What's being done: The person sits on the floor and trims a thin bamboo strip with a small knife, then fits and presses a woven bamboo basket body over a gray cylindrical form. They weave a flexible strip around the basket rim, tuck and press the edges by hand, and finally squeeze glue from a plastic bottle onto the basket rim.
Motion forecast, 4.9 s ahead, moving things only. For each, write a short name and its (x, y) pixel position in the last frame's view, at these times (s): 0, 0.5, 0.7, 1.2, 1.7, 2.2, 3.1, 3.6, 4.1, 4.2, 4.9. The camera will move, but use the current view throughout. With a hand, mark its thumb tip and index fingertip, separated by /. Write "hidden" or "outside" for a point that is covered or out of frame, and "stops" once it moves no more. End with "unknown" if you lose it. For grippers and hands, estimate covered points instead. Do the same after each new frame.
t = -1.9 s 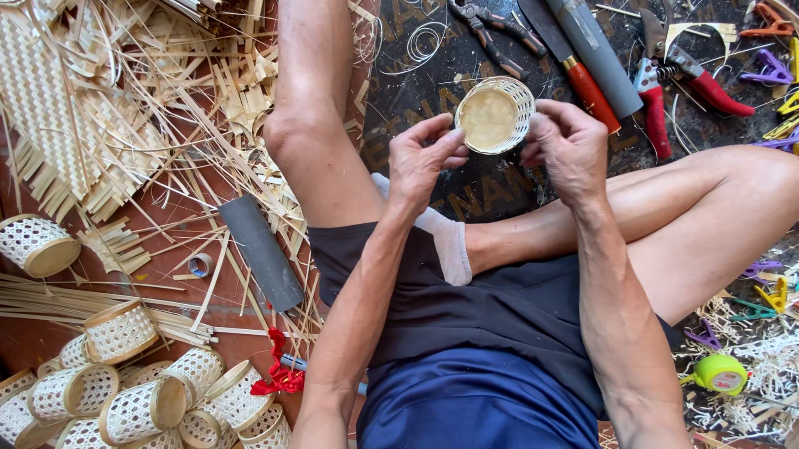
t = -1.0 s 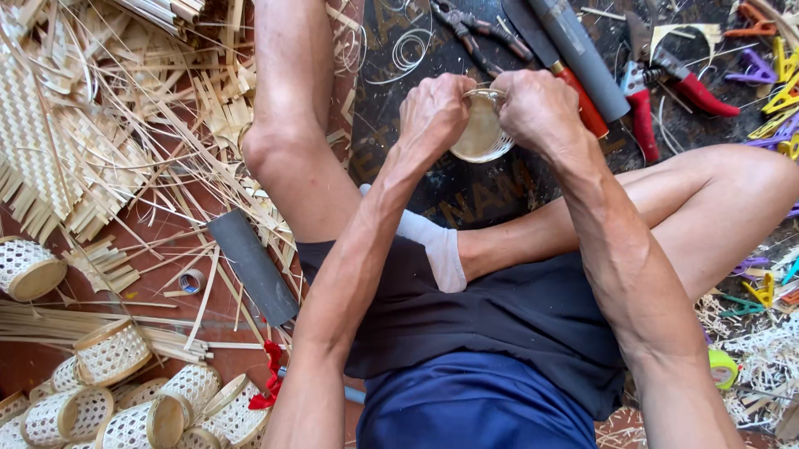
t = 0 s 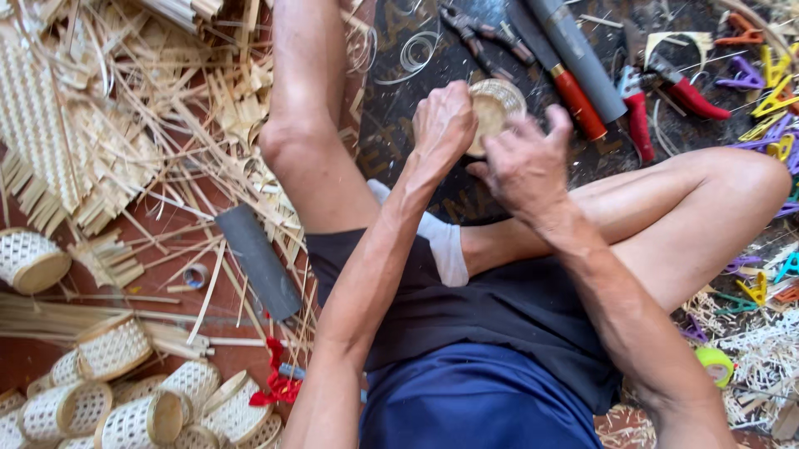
small woven bamboo basket: (493, 116) (496, 135) (496, 136) (496, 147) (497, 150) (487, 151) stops
long gray plastic pipe: (574, 54) (574, 54) (574, 54) (574, 54) (574, 54) (574, 54) (579, 33) (413, 7) (461, 79) (459, 96) (516, 260)
flat flexible bamboo strip: hidden hidden hidden hidden hidden hidden hidden outside (685, 106) (686, 121) (514, 272)
left hand: (472, 95)/(467, 96) (483, 97)/(483, 103) (483, 97)/(485, 98) (481, 107)/(481, 113) (487, 118)/(481, 116) (460, 157)/(455, 156) (600, 48)/(600, 41) (426, 6)/outside (457, 88)/(477, 63) (448, 93)/(478, 89) (488, 226)/(550, 271)
right hand: (479, 156)/(492, 135) (502, 118)/(511, 103) (506, 108)/(510, 108) (495, 113)/(506, 115) (499, 122)/(509, 114) (516, 148)/(517, 149) outside outside (549, 92)/(541, 74) (558, 99)/(549, 85) (574, 113)/(522, 130)

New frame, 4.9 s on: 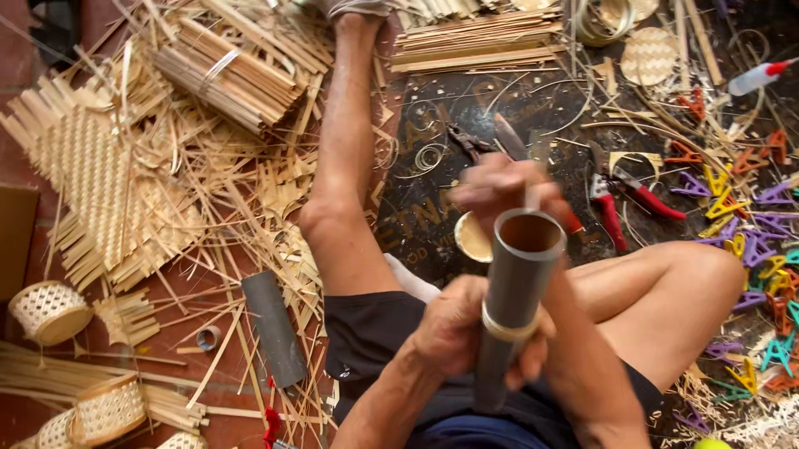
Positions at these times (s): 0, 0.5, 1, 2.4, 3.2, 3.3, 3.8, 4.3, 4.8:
long gray plastic pipe: (509, 306) (417, 211) (494, 276) (513, 258) (447, 231) (433, 214) (390, 162) (386, 141) (386, 141)
flat flexible bamboo strip: (509, 327) (422, 215) (509, 265) (512, 258) (468, 229) (488, 212) (477, 172) (405, 178) (398, 203)
dark metal pliers: (471, 143) (471, 143) (471, 143) (471, 143) (471, 143) (471, 143) (471, 143) (471, 148) (463, 192)
left hand: (487, 284)/(539, 329) (441, 206)/(422, 170) (461, 265)/(506, 277) (493, 273)/(511, 250) (438, 212)/(461, 221) (421, 193)/(445, 207) (417, 139)/(405, 123) (397, 188)/(411, 179) (397, 210)/(407, 205)
right hand: (548, 205)/(511, 215) (532, 170)/(529, 145) (611, 241)/(576, 238) (532, 265)/(540, 210) (495, 239)/(499, 199) (489, 221)/(492, 201) (479, 190)/(479, 182) (487, 169)/(490, 144) (485, 222)/(464, 208)

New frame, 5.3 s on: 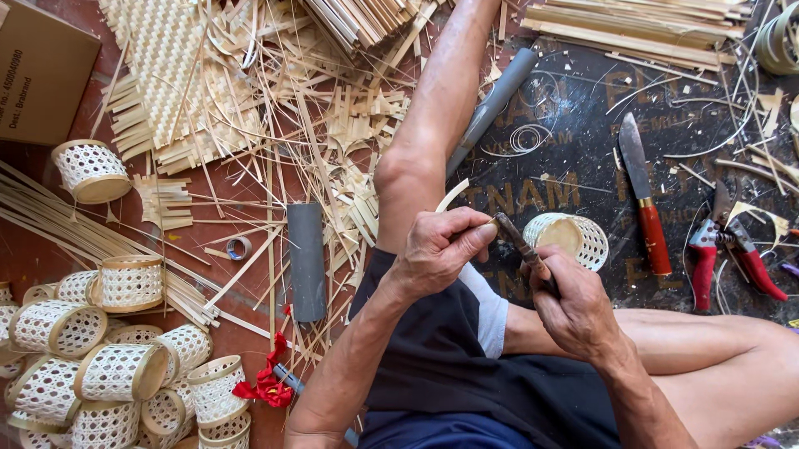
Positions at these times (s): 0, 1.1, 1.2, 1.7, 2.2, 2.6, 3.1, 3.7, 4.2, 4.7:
flat flexible bamboo strip: (454, 197) (447, 211) (437, 235) (457, 246) (485, 227) (482, 214) (466, 228) (460, 221) (463, 210) (463, 207)
dark metal pliers: (526, 252) (502, 277) (522, 284) (590, 303) (591, 288) (571, 299) (545, 295) (529, 307) (594, 175) (585, 128)
left hand: (491, 230)/(495, 230) (461, 254)/(460, 258) (427, 245)/(443, 256) (380, 168)/(410, 162) (537, 258)/(549, 248) (540, 272)/(544, 268) (520, 266)/(517, 266) (508, 278)/(502, 276) (484, 256)/(486, 254) (477, 239)/(481, 234)
right hand: (537, 282)/(533, 275) (513, 318)/(514, 313) (529, 317)/(534, 316) (593, 331)/(591, 316) (591, 318)/(589, 293) (576, 347)/(576, 343) (555, 337)/(548, 325) (535, 351)/(530, 333) (595, 210)/(597, 195) (672, 237)/(730, 224)

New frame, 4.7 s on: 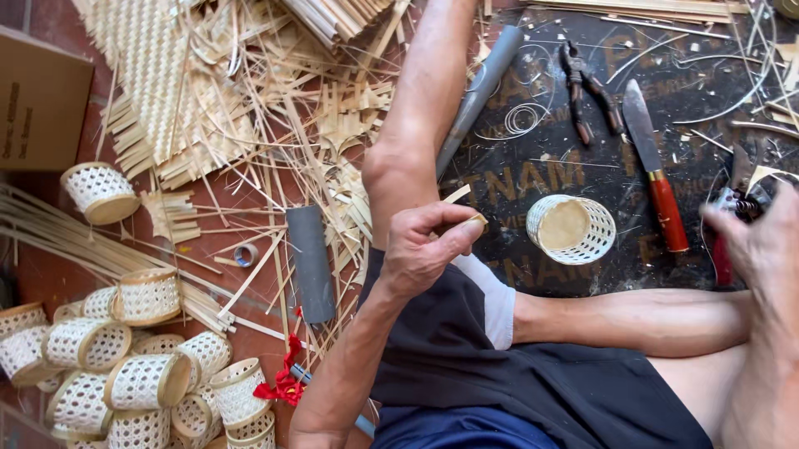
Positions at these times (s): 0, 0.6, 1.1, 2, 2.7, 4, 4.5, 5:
small woven bamboo basket: (571, 229) (571, 229) (571, 229) (571, 229) (571, 229) (575, 257) (567, 259) (567, 259)
flat flexible bamboo strip: (457, 196) (562, 226) (570, 231) (530, 221) (628, 331) (716, 327) (678, 332) (632, 329)
red-handled pruning shears: (734, 210) (607, 308) (586, 309) (767, 205) (770, 213) stops
left hand: (474, 228)/(478, 222) (565, 235)/(565, 233) (567, 239)/(565, 237) (361, 212)/(388, 219) (475, 244)/(496, 256) (557, 232)/(560, 228) (565, 240)/(587, 218) (490, 264)/(506, 245)
right hand: (692, 206)/(756, 187) (598, 334)/(596, 281) (555, 350)/(559, 304) (717, 210)/(741, 192) outside/(770, 365) outside outside/(792, 409) (790, 369)/(747, 365)

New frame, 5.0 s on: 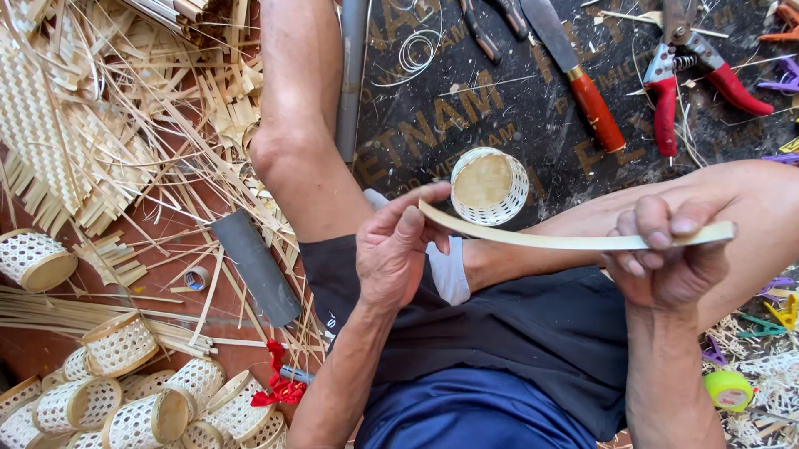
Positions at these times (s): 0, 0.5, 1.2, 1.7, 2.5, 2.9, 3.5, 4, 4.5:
flat flexible bamboo strip: (568, 242) (627, 225) (579, 234) (512, 169) (507, 163) stops
left hand: (408, 217)/(426, 190) (463, 183)/(458, 165) (441, 283)/(451, 269) (474, 250)/(487, 235) (478, 229)/(487, 221) (476, 231)/(484, 223) (480, 225)/(487, 217) (475, 232)/(480, 225) (473, 233)/(493, 223)
right hand: (736, 238)/(692, 246) (776, 233)/(740, 241) (720, 214)/(675, 217) (523, 253)/(528, 236) (526, 247)/(520, 229) (522, 245)/(520, 228) (504, 231)/(503, 215) (524, 231)/(510, 219) (511, 230)/(512, 222)

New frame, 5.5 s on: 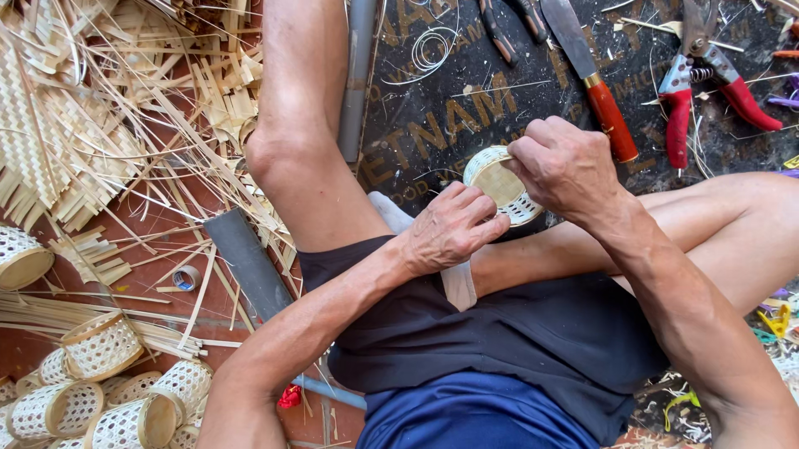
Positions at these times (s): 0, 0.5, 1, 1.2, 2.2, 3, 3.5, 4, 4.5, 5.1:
small woven bamboo basket: (502, 185) (492, 190) (488, 171) (489, 176) (496, 231) (469, 267) (473, 264) (475, 266) (475, 268) (486, 255)
flat flexible bamboo strip: (497, 160) (478, 177) (483, 176) (489, 176) (502, 197) (473, 248) (475, 244) (476, 257) (477, 266) (490, 239)
left hand: (493, 231)/(505, 221) (488, 234)/(502, 224) (501, 237)/(517, 223) (500, 240)/(513, 223) (475, 275)/(496, 267) (454, 326)/(469, 307) (457, 314)/(464, 299) (459, 316)/(461, 301) (464, 319)/(459, 309) (460, 299)/(475, 280)
right hand: (504, 164)/(521, 159) (487, 173)/(492, 157) (479, 176)/(497, 178) (500, 179)/(502, 171) (537, 268)/(539, 236) (497, 328)/(485, 309) (507, 318)/(494, 298) (503, 314)/(504, 301) (500, 313)/(506, 306) (505, 309)/(488, 286)

